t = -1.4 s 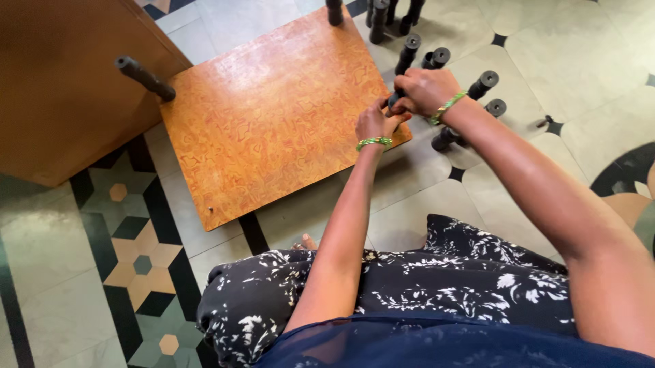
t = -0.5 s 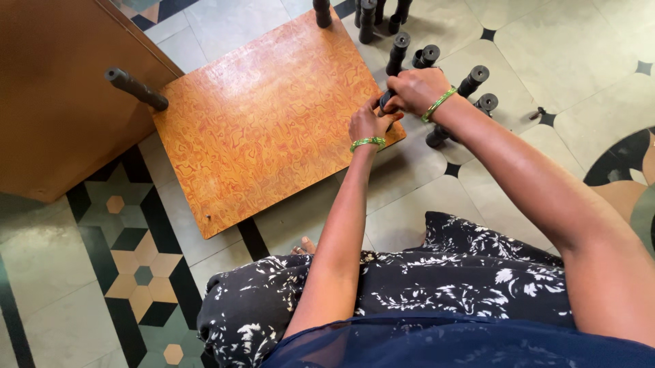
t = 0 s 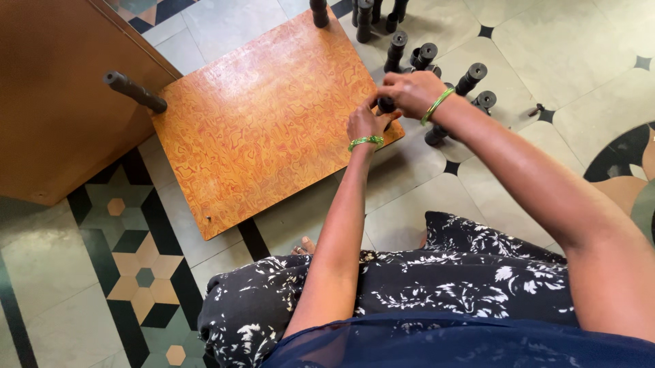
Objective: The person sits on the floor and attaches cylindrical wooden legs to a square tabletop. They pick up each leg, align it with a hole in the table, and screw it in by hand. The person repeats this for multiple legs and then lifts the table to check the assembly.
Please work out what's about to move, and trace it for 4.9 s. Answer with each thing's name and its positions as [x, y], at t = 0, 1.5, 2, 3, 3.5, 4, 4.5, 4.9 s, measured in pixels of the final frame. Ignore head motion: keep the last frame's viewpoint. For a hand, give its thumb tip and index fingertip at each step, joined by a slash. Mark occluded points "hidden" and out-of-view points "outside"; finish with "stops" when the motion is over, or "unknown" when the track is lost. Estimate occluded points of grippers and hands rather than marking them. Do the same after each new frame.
black cylindrical table leg: hidden [431, 98] [431, 98] [431, 98] [424, 98] [427, 62] [295, 110] [191, 157]
left hand: [401, 114]/[380, 96] [395, 112]/[375, 93] [387, 102]/[372, 90] [385, 103]/[375, 88] [380, 95]/[372, 84] [362, 91]/[359, 85] [329, 100]/[278, 70] [232, 150]/[193, 131]
right hand: [396, 108]/[378, 95] [426, 29]/[443, 10] [466, 32]/[493, 51] [434, 92]/[448, 71] [428, 100]/[435, 76] [438, 28]/[451, 17] [328, 44]/[324, 47] [219, 124]/[206, 105]

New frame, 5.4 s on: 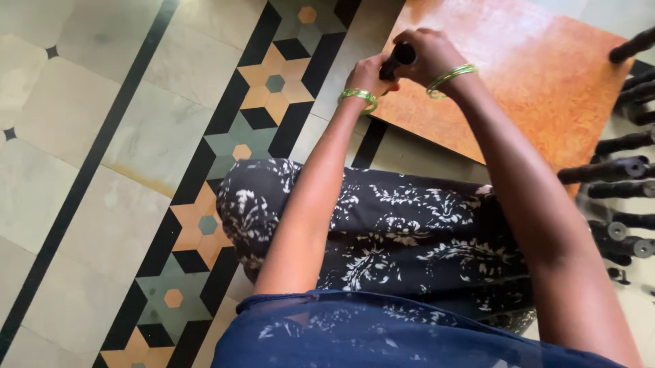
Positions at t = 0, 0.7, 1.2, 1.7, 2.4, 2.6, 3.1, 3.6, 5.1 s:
black cylindrical table leg: [396, 60] [381, 80] [381, 83] [381, 86] [379, 87] [382, 88] [382, 87] [383, 85] [384, 80]
left hand: [398, 87]/[393, 60] [381, 106]/[379, 89] [375, 116]/[376, 92] [381, 116]/[375, 94] [383, 114]/[379, 97] [384, 114]/[379, 95] [382, 116]/[377, 97] [375, 120]/[376, 97] [369, 136]/[371, 101]
right hand: [400, 74]/[399, 44] [387, 84]/[381, 66] [388, 88]/[384, 68] [391, 84]/[385, 69] [388, 87]/[384, 72] [389, 92]/[383, 69] [390, 91]/[387, 68] [390, 93]/[389, 69] [394, 91]/[386, 63]

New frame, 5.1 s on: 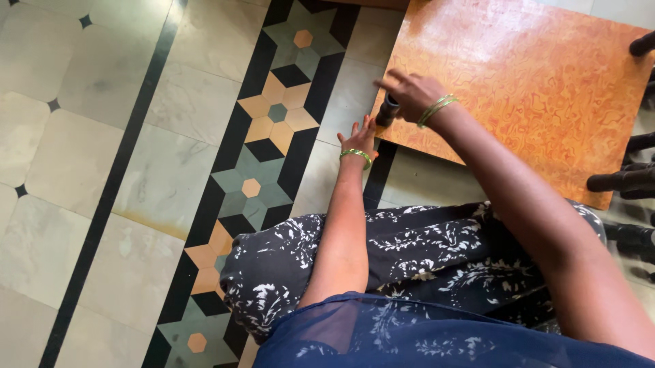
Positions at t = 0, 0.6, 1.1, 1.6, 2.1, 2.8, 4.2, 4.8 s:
left hand: [375, 155]/[374, 117] [376, 155]/[373, 117] [376, 154]/[372, 117] [377, 155]/[374, 117] [376, 156]/[375, 117] [377, 156]/[374, 118] [401, 115]/[386, 90] [395, 115]/[377, 95]
right hand: [399, 112]/[386, 83] [393, 115]/[389, 86] [387, 111]/[399, 94] [395, 107]/[387, 91] [389, 114]/[396, 87] [402, 116]/[394, 90] [401, 84]/[419, 55] [411, 89]/[428, 60]

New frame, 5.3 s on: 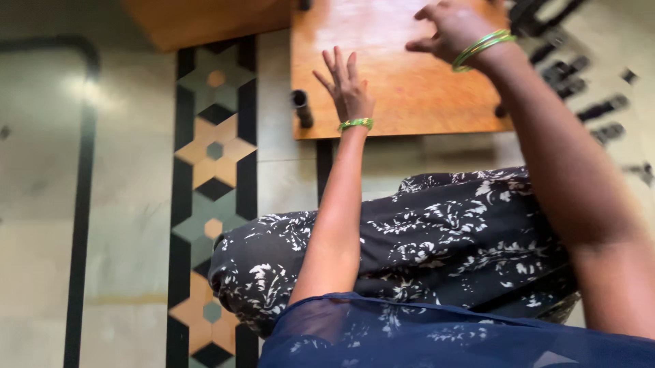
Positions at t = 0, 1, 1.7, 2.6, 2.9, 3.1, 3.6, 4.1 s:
black threaded leg cap: hidden hidden hidden hidden hidden [612, 82] [533, 47] [446, 33]
left hand: [365, 83]/[352, 53] [422, 129]/[446, 101] [448, 139]/[445, 99] [444, 137]/[446, 89] [438, 134]/[446, 93] [441, 139]/[451, 101] [457, 93]/[452, 86] [419, 42]/[423, 41]
right hand: [410, 49]/[423, 18] [529, 124]/[533, 118] outside [538, 139]/[555, 132] [559, 127]/[576, 117] [608, 89]/[604, 81] [552, 62]/[538, 32] [454, 34]/[450, 24]

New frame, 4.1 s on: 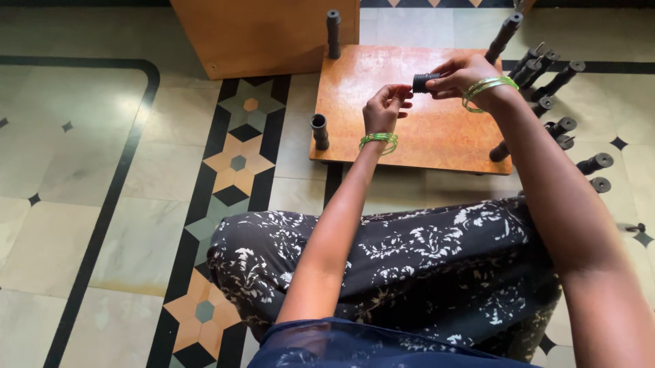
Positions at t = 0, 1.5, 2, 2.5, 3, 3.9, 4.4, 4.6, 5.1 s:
black threaded leg cap: [427, 83] [315, 104] [310, 101] [307, 114] stops
left hand: [404, 88]/[409, 88] [308, 120]/[296, 124] [296, 127]/[294, 126] [318, 127]/[304, 115] stops
right hand: [432, 84]/[431, 77] [319, 112]/[316, 96] [316, 108]/[311, 92] [314, 122]/[304, 110] [313, 120]/[307, 109] [315, 116]/[307, 106] [313, 117]/[314, 103] [312, 116]/[317, 104] [307, 113]/[309, 94]

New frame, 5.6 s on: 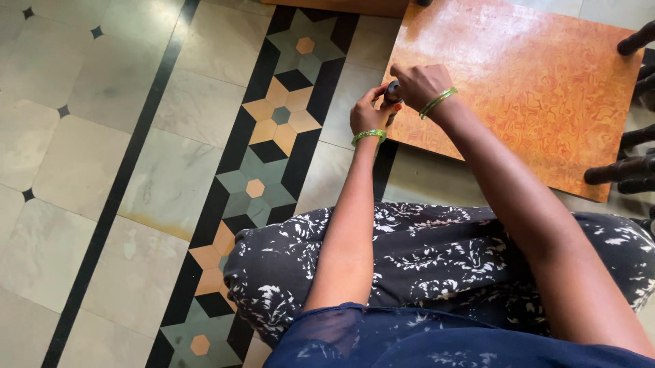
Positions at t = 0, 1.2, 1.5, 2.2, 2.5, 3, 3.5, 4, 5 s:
black cylindrical table leg: [390, 109] [391, 112] [390, 110] [386, 107] [384, 107] [382, 103] [384, 114] [386, 126] [386, 126]
black threaded leg cap: [393, 91] [395, 96] [397, 94] [385, 103] stops
left hand: [399, 105]/[386, 84] [400, 105]/[384, 88] [400, 106]/[385, 88] [396, 100]/[381, 87] [383, 101]/[381, 87] [390, 98]/[380, 87] [409, 98]/[392, 80] [567, 121]/[573, 96] [537, 144]/[538, 128]
right hand: [390, 95]/[399, 76] [398, 94]/[390, 83] [400, 100]/[392, 86] [428, 50]/[444, 39] [428, 46]/[442, 37] [432, 49]/[447, 39] [500, 37]/[513, 24] outside [653, 156]/outside

